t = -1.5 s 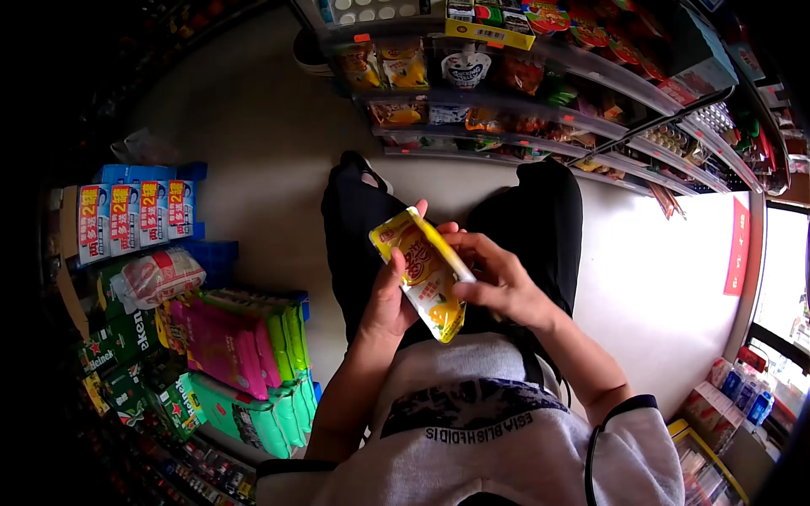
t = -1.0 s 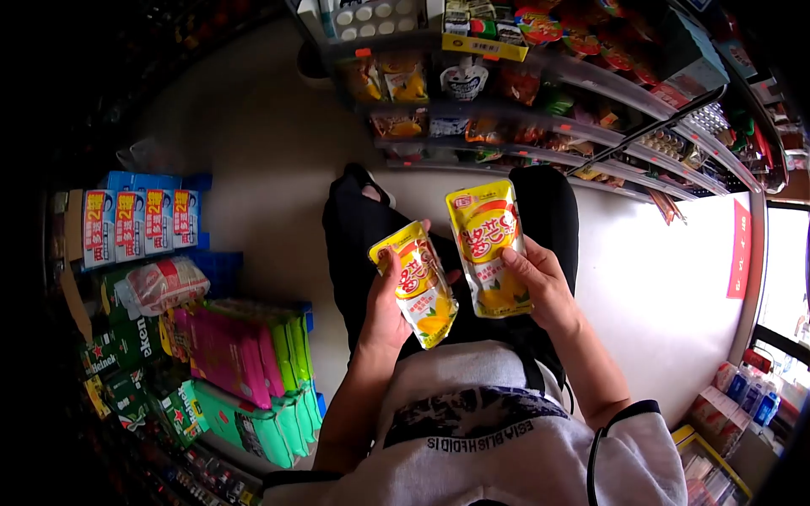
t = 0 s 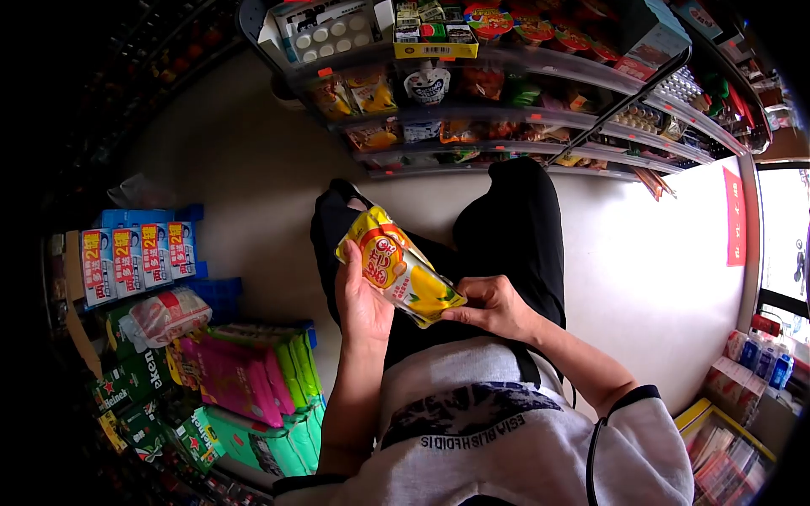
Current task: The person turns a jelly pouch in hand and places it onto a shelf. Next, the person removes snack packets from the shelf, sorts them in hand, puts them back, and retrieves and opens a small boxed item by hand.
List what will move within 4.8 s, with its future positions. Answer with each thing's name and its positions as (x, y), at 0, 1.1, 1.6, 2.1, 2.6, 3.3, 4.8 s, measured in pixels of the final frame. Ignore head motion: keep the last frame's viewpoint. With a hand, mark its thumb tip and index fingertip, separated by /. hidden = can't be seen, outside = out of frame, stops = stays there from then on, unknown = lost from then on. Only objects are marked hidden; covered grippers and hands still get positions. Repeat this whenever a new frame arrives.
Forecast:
yellow jelly pouch: (397, 267) (490, 230) (445, 214) (419, 217) (483, 197) (570, 277) (370, 103)
left hand: (346, 244)/(373, 229) (457, 248)/(447, 196) (441, 274)/(412, 225) (423, 259)/(414, 233) (467, 247)/(472, 214) (538, 332)/(520, 278) (372, 132)/(360, 127)
right hand: (448, 318)/(455, 308) (479, 257)/(461, 227) (456, 240)/(445, 218) (422, 226)/(423, 195) (480, 205)/(490, 182) (582, 326)/(579, 246) (370, 89)/(366, 81)

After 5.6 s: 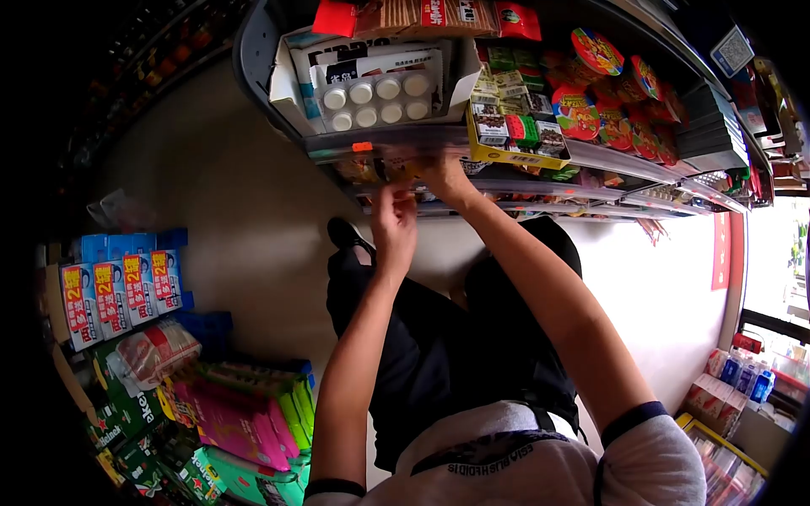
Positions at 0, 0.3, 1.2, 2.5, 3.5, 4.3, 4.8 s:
left hand: (411, 202)/(403, 184) (386, 196)/(351, 161) (397, 175)/(389, 143) (403, 190)/(422, 153) (395, 335)/(381, 308) stops
right hand: (410, 159)/(405, 152) (411, 173)/(410, 159) (400, 181)/(412, 161) (512, 322)/(508, 312) (554, 173)/(563, 145) (562, 183)/(566, 172) (581, 188)/(589, 163)

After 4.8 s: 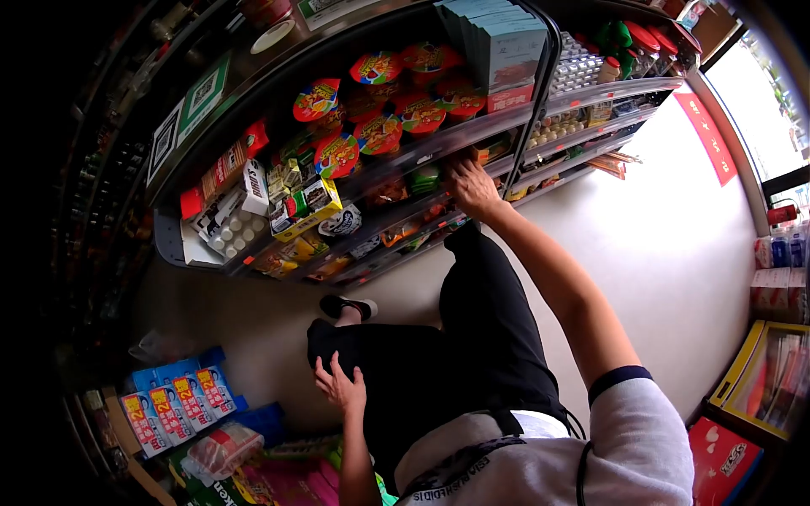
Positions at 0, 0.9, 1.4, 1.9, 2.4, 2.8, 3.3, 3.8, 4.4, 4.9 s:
left hand: (355, 371)/(335, 354) (358, 371)/(339, 354) (362, 368)/(343, 349) (369, 365)/(350, 344) unknown
right hand: (450, 183)/(443, 157) (458, 184)/(451, 174) (512, 188)/(521, 194) (547, 135)/(549, 125) (479, 148)/(473, 135) (477, 156)/(470, 138) (477, 137)/(466, 113) (489, 147)/(470, 125) (493, 142)/(485, 140) (490, 139)/(480, 134)

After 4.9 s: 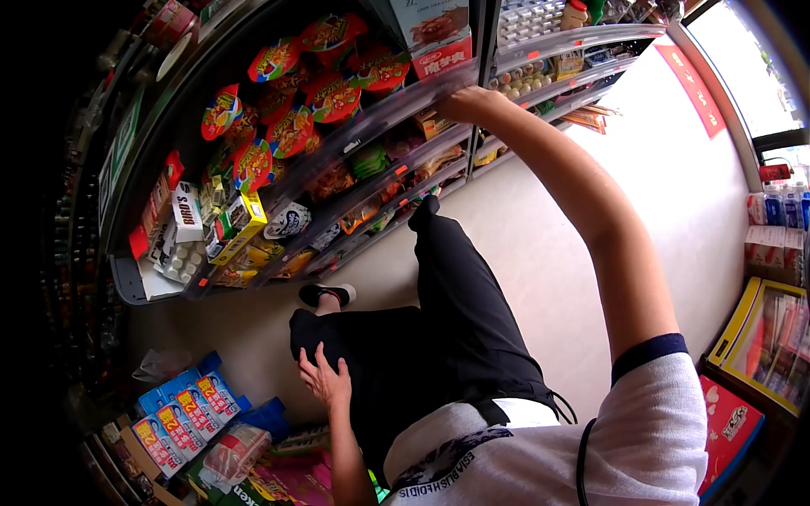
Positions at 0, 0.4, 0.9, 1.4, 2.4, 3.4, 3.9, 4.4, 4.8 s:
small green and orange candy box: hidden hidden hidden hidden hidden (378, 337) (364, 409) (364, 418) (371, 426)
left hand: (340, 362)/(319, 345) (340, 362)/(319, 345) (339, 361)/(319, 344) (338, 361)/(318, 343) (338, 361)/(318, 346) (377, 351)/(387, 317) (346, 415)/(369, 392) (341, 416)/(374, 408) (345, 428)/(382, 422)
right hand: (433, 107)/(422, 103) (429, 108)/(422, 103) (414, 102)/(404, 90) (425, 108)/(421, 90) (418, 120)/(401, 96) (419, 367)/(405, 364) (371, 442)/(348, 377) (353, 411)/(347, 385) (380, 361)/(382, 371)

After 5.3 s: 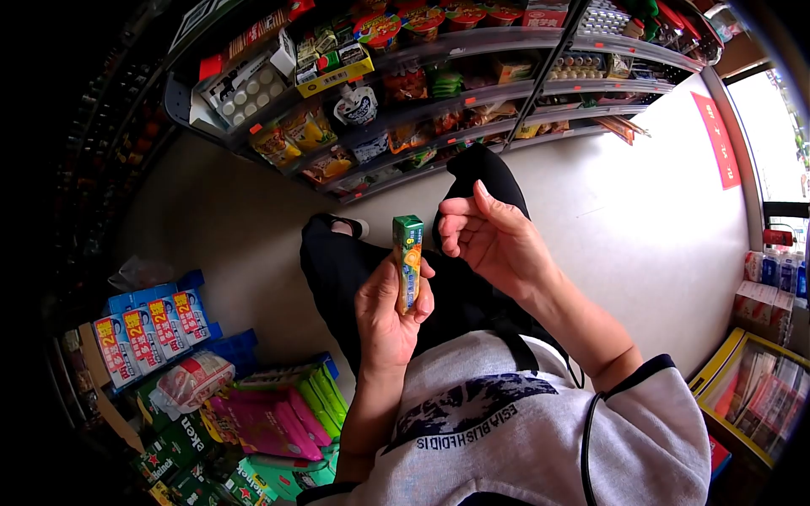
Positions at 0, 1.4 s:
small green and orange candy box: (408, 264) (432, 254)
left hand: (380, 265)/(416, 251) (440, 288)/(425, 239)
right hand: (487, 183)/(448, 208) (462, 163)/(448, 200)

